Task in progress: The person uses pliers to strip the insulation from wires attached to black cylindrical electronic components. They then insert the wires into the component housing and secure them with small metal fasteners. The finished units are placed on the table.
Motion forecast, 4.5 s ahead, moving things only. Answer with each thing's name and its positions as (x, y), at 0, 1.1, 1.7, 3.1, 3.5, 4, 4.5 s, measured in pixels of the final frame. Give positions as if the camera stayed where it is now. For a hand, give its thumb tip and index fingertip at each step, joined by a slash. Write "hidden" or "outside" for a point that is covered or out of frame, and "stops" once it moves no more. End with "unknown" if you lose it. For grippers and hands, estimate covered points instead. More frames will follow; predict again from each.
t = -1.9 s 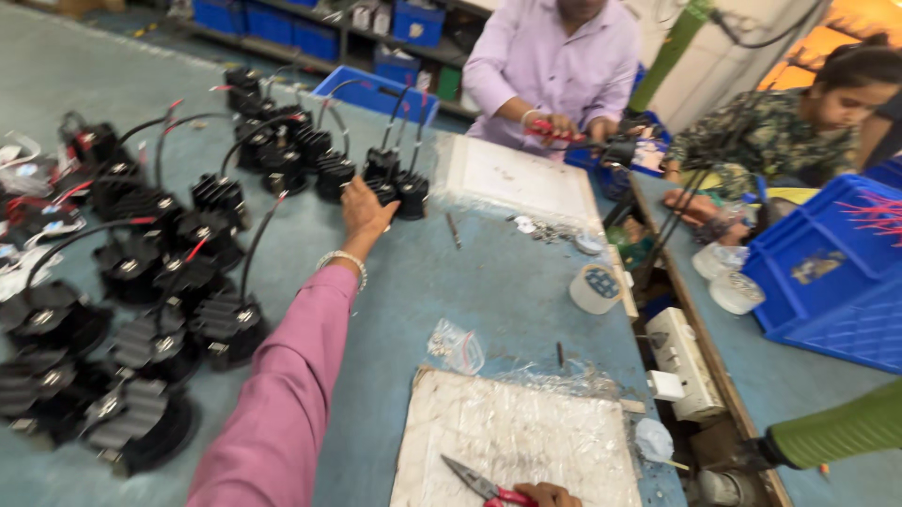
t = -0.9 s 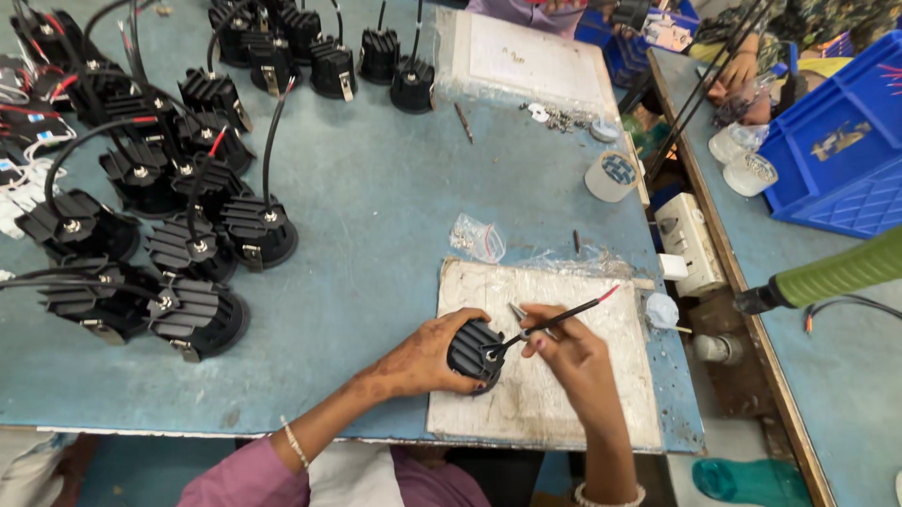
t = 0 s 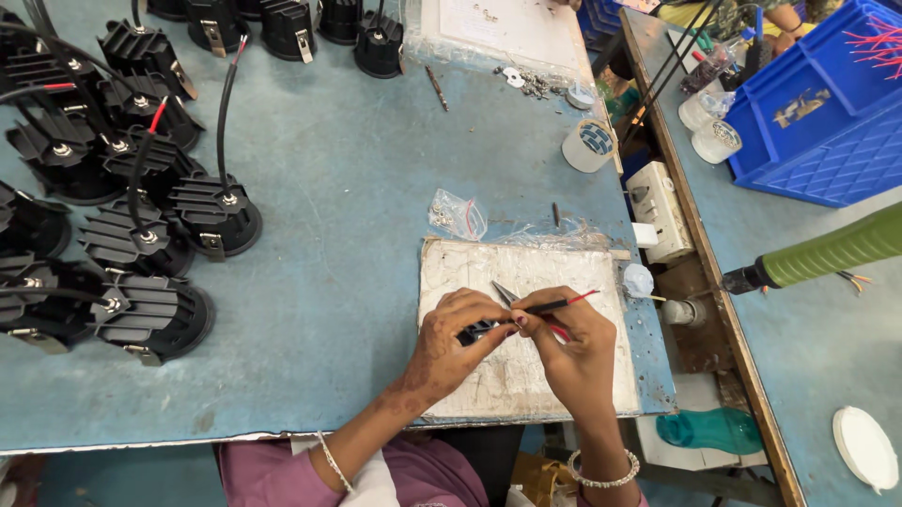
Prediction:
black finned housing with cable: (476, 332) (471, 326) (452, 334) (456, 367) (460, 371) (464, 368) (441, 378)
left hand: (514, 333)/(511, 320) (529, 329)/(526, 316) (510, 335)/(509, 319) (487, 340)/(494, 335) (484, 351)/(492, 349) (495, 370)/(502, 359) (439, 388)/(450, 376)
right hand: (519, 314)/(521, 307) (548, 291)/(553, 284) (541, 289)/(546, 289) (502, 309)/(500, 309) (499, 315)/(499, 314) (506, 337)/(503, 344) (486, 349)/(479, 352)

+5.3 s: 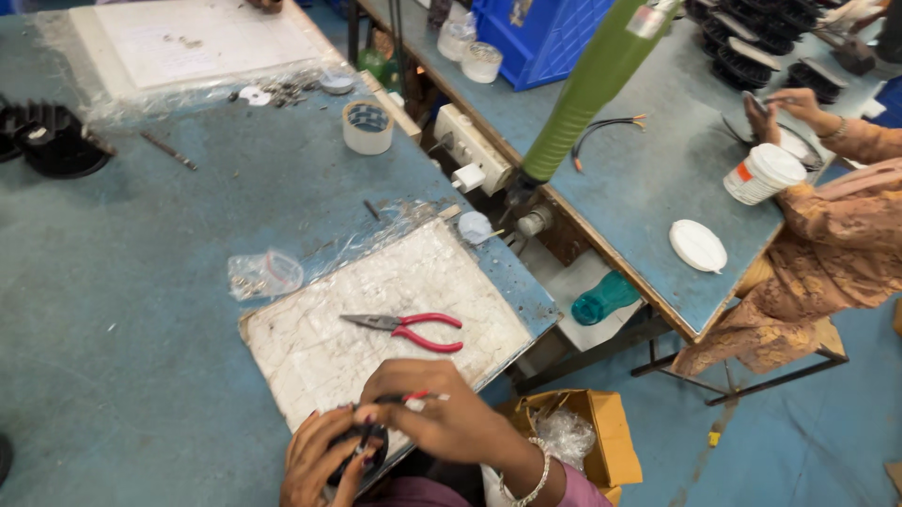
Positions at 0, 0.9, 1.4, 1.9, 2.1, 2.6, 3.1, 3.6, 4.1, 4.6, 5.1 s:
black finned housing with cable: (355, 446) (355, 441) (347, 448) (350, 441) (348, 441) (351, 455) (349, 437) (346, 437) (343, 443) (343, 440) (336, 441)
left hand: (365, 454)/(366, 436) (384, 466)/(371, 467) (383, 463)/(371, 471) (382, 458)/(371, 467) (381, 457)/(366, 466) (385, 465)/(366, 442) (378, 481)/(366, 455) (357, 505)/(362, 462) outside/(355, 470) (350, 503)/(350, 465) (348, 503)/(349, 467)
right hand: (366, 415)/(369, 410) (392, 462)/(381, 448) (399, 480)/(375, 441) (423, 426)/(409, 398) (401, 461)/(379, 431) (388, 450)/(390, 430) (385, 460)/(387, 444) (386, 465)/(389, 446) (376, 468)/(377, 456) (376, 465)/(370, 452) (370, 469)/(362, 458)

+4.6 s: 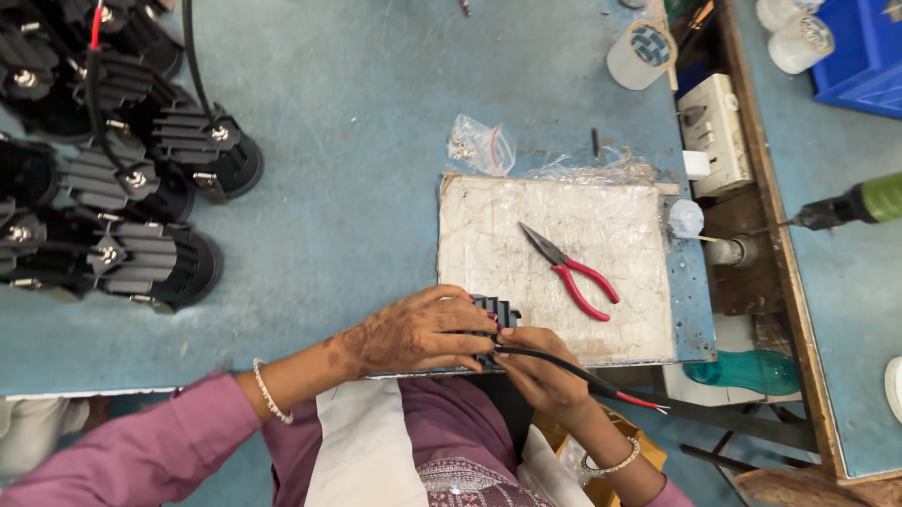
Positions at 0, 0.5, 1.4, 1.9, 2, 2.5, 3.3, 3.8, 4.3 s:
black finned housing with cable: (489, 324) (485, 321) (487, 330) (481, 308) (478, 309) (474, 313) (425, 311) (432, 315) (447, 316)
left hand: (473, 375)/(489, 348) (471, 374)/(485, 348) (505, 375)/(481, 291) (499, 349)/(478, 279) (497, 350)/(482, 299) (488, 353)/(481, 327) (431, 345)/(422, 329) (437, 355)/(433, 331) (457, 361)/(453, 320)
right hand: (498, 361)/(504, 348) (496, 361)/(500, 349) (517, 309)/(507, 310) (521, 299)/(514, 294) (519, 298)/(510, 294) (509, 306)/(502, 302) (453, 355)/(450, 343) (455, 356)/(454, 345) (474, 346)/(473, 338)

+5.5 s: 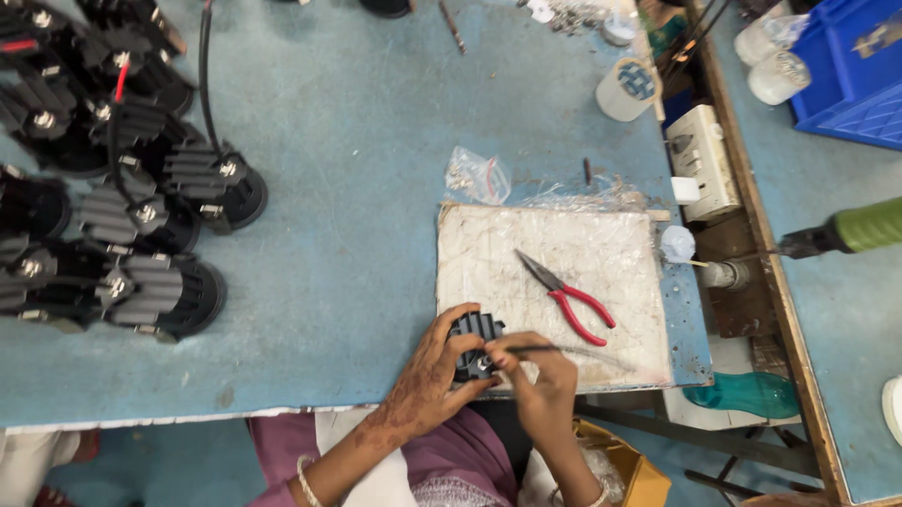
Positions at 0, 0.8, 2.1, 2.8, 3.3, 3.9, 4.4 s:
black finned housing with cable: (474, 346) (474, 335) (474, 330) (474, 329) (472, 328) (474, 320) (476, 320)
left hand: (494, 386)/(481, 338) (490, 375)/(483, 349) (482, 370)/(477, 348) (484, 371)/(481, 341) (483, 369)/(482, 338) (485, 354)/(481, 345) (480, 353)/(475, 345)
right hand: (498, 352)/(493, 347) (505, 334)/(500, 326) (505, 361)/(498, 348) (502, 358)/(500, 345) (508, 358)/(501, 340) (527, 303)/(520, 295) (503, 355)/(500, 342)

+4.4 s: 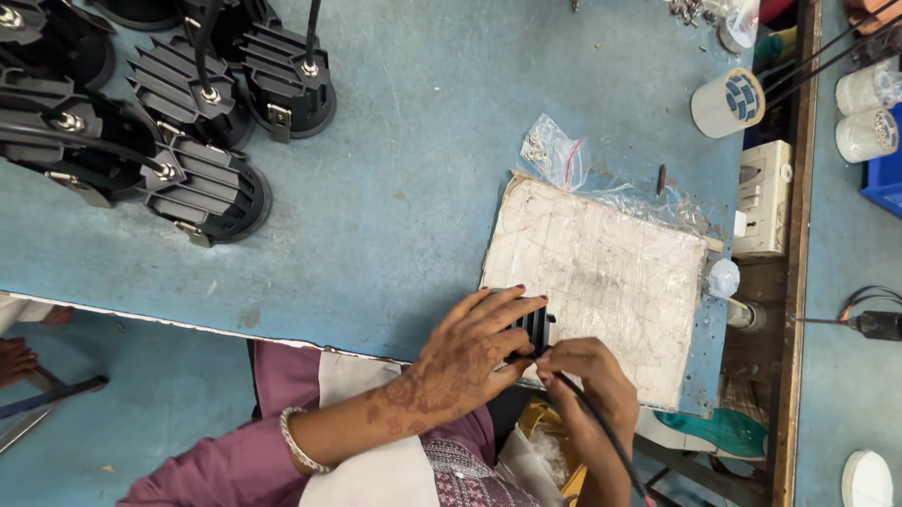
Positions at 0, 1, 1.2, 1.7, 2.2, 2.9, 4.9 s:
black finned housing with cable: (527, 332) (505, 335) (498, 336) (507, 353) stops
small plastic bag of metal fasteners: (554, 154) (554, 154) (549, 142) (536, 166) (537, 167) (520, 153) (444, 224)
left hand: (523, 367)/(520, 357) (516, 381)/(522, 347) (516, 377)/(521, 345) (525, 190)/(534, 143) (525, 191)/(551, 150) (517, 135)/(502, 112) (584, 304)/(589, 267)
right hand: (546, 376)/(548, 363) (591, 158)/(584, 140) (575, 146)/(567, 137) (548, 163)/(541, 152) (538, 166)/(536, 153) (538, 158)/(531, 154) unknown

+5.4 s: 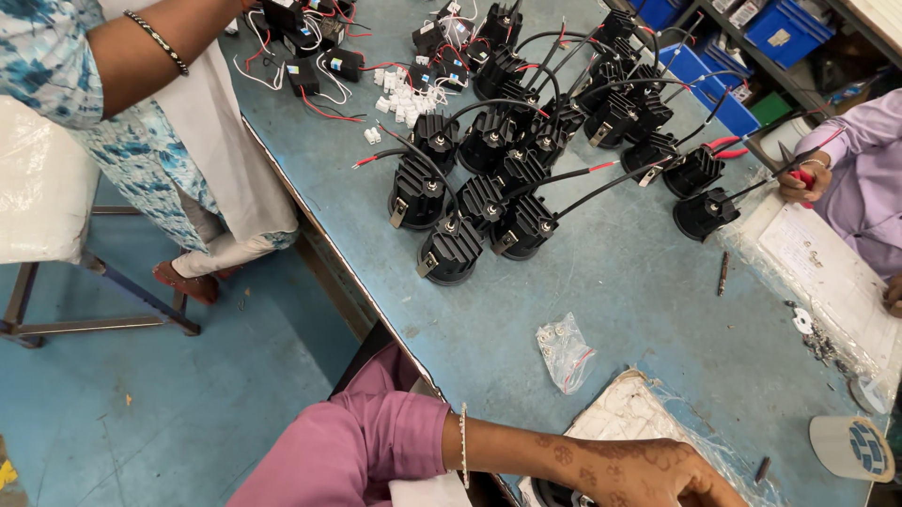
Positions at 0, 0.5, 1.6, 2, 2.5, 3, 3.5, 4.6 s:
black finned housing with cable: (561, 493) (561, 493) hidden hidden hidden (566, 470) stops

